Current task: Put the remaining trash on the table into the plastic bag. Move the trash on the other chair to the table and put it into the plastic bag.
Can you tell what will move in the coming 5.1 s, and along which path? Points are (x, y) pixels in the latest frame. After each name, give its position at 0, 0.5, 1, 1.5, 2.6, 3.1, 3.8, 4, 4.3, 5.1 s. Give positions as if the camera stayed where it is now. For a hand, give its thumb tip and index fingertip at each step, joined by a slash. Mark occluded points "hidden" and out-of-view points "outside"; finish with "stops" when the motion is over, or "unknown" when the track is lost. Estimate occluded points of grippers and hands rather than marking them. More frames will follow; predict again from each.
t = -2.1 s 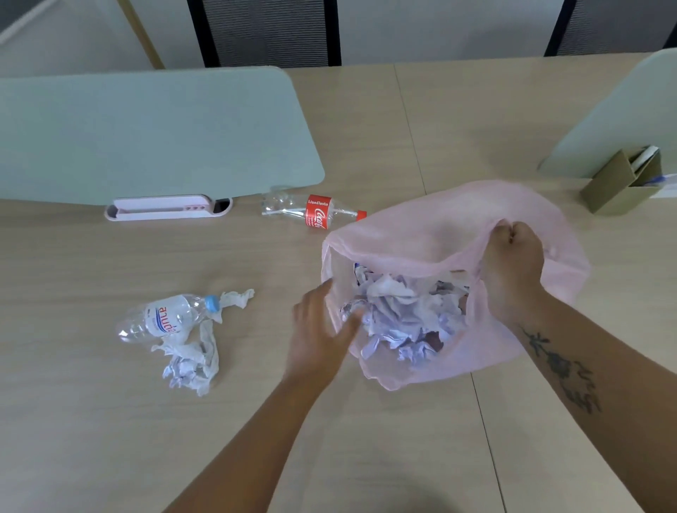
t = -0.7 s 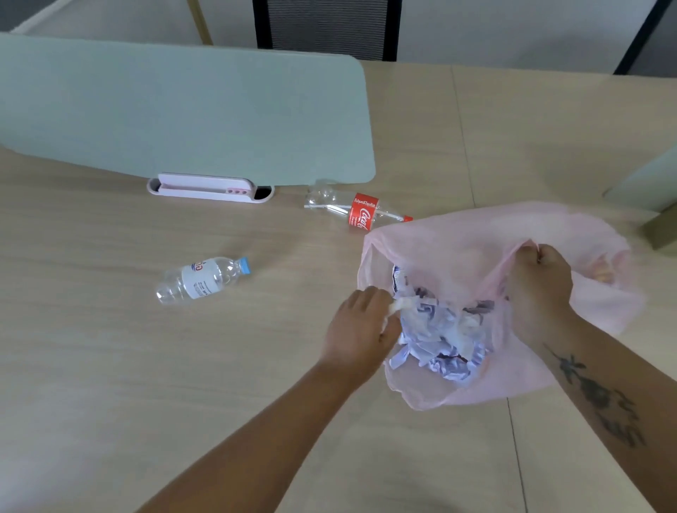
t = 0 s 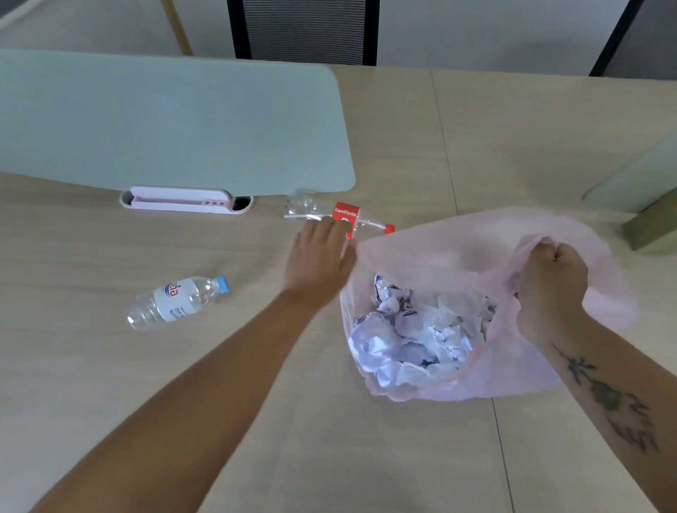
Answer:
pink plastic bag: (481, 305) (476, 312) (478, 303) (475, 289) (458, 298) (471, 299) (460, 293) (454, 243) (440, 152) (354, 334)
Coca-Cola bottle: (338, 217) (321, 227) (417, 309) (489, 260) hidden hidden hidden hidden hidden hidden
clear water bottle with blue cap and white label: (177, 300) (177, 300) (177, 300) (177, 300) (177, 300) (453, 282) (529, 286) hidden hidden hidden
left hand: (347, 244)/(344, 229) (314, 248)/(299, 218) (397, 355)/(385, 291) (380, 342)/(338, 297) (216, 327)/(178, 274) (466, 308)/(438, 260) (349, 247)/(358, 267) (342, 141)/(346, 162) outside/(334, 27) outside
right hand: (550, 243)/(529, 259) (533, 243)/(519, 262) (590, 201)/(577, 226) (663, 208)/(650, 237) (598, 219)/(587, 241) (615, 219)/(604, 242) outside/(664, 245) outside outside (432, 404)/(420, 420)

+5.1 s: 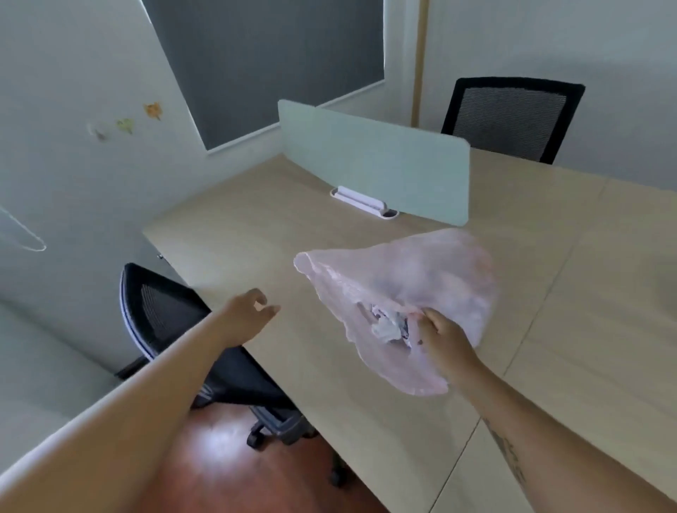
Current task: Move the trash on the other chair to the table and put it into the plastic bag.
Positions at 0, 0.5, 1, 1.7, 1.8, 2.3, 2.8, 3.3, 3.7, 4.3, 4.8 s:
pink plastic bag: (407, 301) (381, 302) (394, 286) (356, 288) stops
black mesh office chair: (201, 344) (187, 354) (166, 369) (157, 375) (159, 390) (159, 390) (159, 390) (159, 390) (159, 390) (169, 377) (136, 376)
bunch of white tissue and paper scraps: hidden (264, 392) (264, 392) (264, 392) (264, 392) (264, 392) (251, 412) (217, 371) (228, 297) (276, 270) (276, 270)
left hand: (279, 304)/(267, 309) (185, 364)/(192, 359) (105, 375)/(114, 362) (94, 412)/(100, 369) (131, 425)/(133, 378) (210, 420)/(202, 382) (226, 409)/(224, 399) (187, 371)/(187, 366) (185, 293)/(188, 287) (138, 280)/(137, 262) (48, 313)/(60, 295)
right hand: (418, 314)/(408, 323) (327, 363)/(324, 354) (287, 335)/(304, 313) (236, 346)/(237, 320) (198, 377)/(193, 348) (240, 403)/(236, 365) (250, 396)/(249, 394) (206, 361)/(206, 357) (214, 286)/(215, 284) (232, 305)/(241, 286) outside/(7, 389)

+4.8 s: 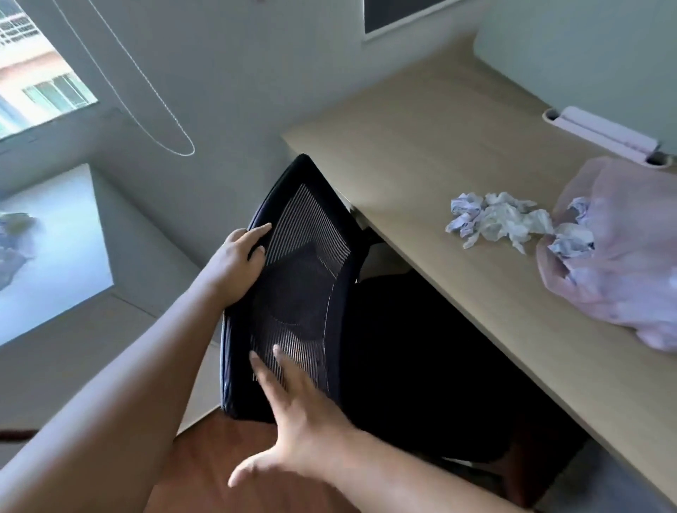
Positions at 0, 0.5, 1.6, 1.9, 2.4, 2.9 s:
pink plastic bag: (619, 249) (619, 249) outside outside outside outside
black mesh office chair: (328, 328) (349, 329) (477, 300) stops
bunch of white tissue and paper scraps: (497, 219) (497, 219) (497, 219) (515, 226) (590, 165) outside
left hand: (260, 249)/(267, 225) (329, 288)/(332, 288) (498, 229)/(504, 196) (508, 249)/(527, 209) (585, 167)/(573, 167) outside
right hand: (236, 463)/(255, 351) (365, 454)/(352, 391) (612, 272)/(606, 271) outside outside outside

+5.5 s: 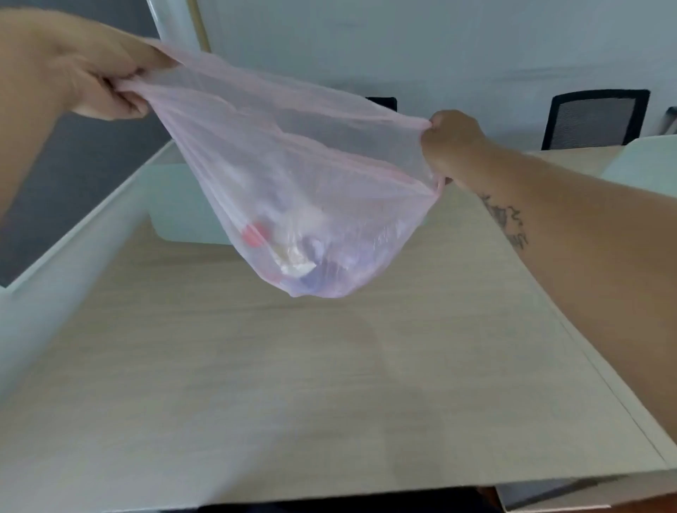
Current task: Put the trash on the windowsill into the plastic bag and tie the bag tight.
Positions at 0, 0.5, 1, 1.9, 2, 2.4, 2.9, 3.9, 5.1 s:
pink plastic bag: (307, 196) (168, 253) hidden hidden hidden hidden hidden hidden hidden
right hand: (440, 143)/(426, 148) (290, 158)/(284, 168) outside unknown

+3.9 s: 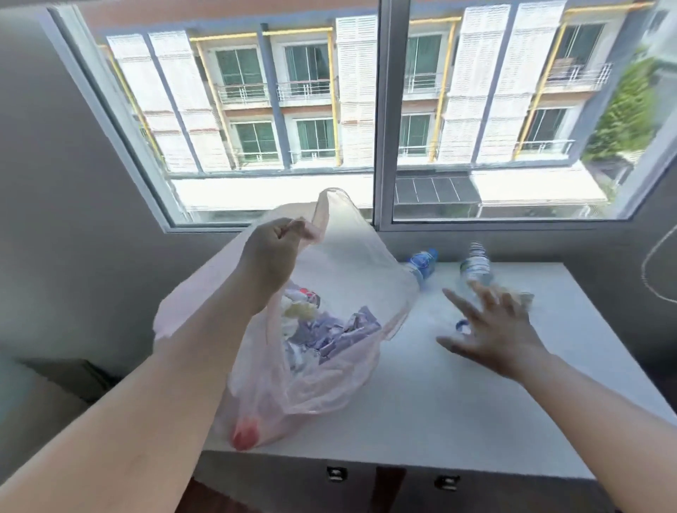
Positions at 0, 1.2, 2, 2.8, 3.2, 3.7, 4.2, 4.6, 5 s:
pink plastic bag: (301, 317) (334, 302) (339, 296) (333, 295) (341, 298) (327, 298) (320, 285) (300, 251) (359, 229)
small white tissue scrap: (518, 300) (505, 303) hidden hidden hidden hidden hidden hidden hidden
crushed bottle with blue label: (420, 267) (420, 267) (419, 266) (382, 269) stops
clear bottle with green label: (476, 268) (476, 268) (476, 268) (476, 268) (463, 254) (383, 249) stops
left hand: (297, 215)/(317, 233) (331, 218)/(343, 236) (300, 201)/(306, 222) (293, 196)/(303, 222) (307, 198)/(308, 223) (288, 190)/(296, 214) (255, 166)/(266, 186) (142, 91)/(156, 122) (249, 38)/(261, 71)
right hand: (440, 337)/(445, 287) (505, 323)/(508, 316) (409, 284)/(397, 251) (392, 264)/(393, 231) (452, 289)/(452, 249) (339, 287)/(314, 249) (362, 256)/(378, 229) (409, 190)/(411, 207) (430, 180)/(450, 141)

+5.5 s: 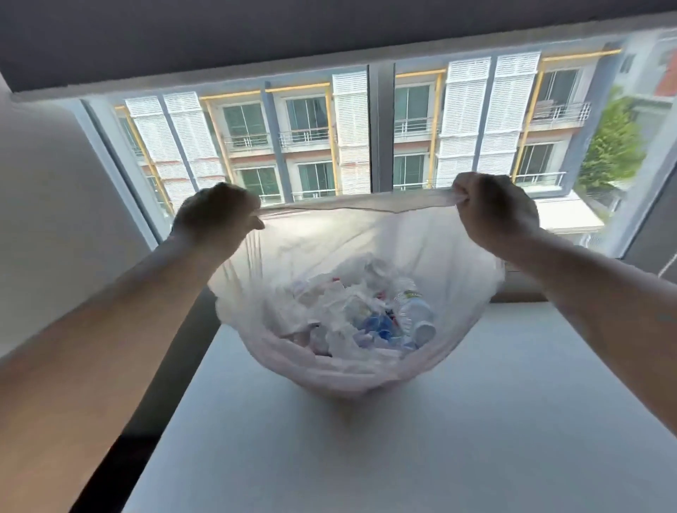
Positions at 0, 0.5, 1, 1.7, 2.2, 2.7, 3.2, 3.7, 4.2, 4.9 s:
pink plastic bag: (354, 296) (376, 274) (389, 304) (393, 304) (387, 324) (393, 337) (388, 341) (397, 346) (382, 359) (360, 365)
left hand: (260, 223)/(249, 216) (242, 201)/(239, 201) (266, 219)/(269, 221) (294, 237)/(289, 235) (240, 215)/(273, 232) (335, 262)/(311, 235) (306, 254)/(325, 270) (310, 247)/(305, 255) (292, 254)/(313, 253) (295, 253)/(297, 243)
right hand: (471, 193)/(469, 205) (580, 163)/(568, 173) (587, 199)/(581, 200) (510, 235)/(505, 248) (539, 222)/(525, 223) (544, 217)/(523, 221) (550, 245)/(519, 239) (491, 250)/(471, 246) (502, 255)/(485, 264) (390, 287)/(400, 301)

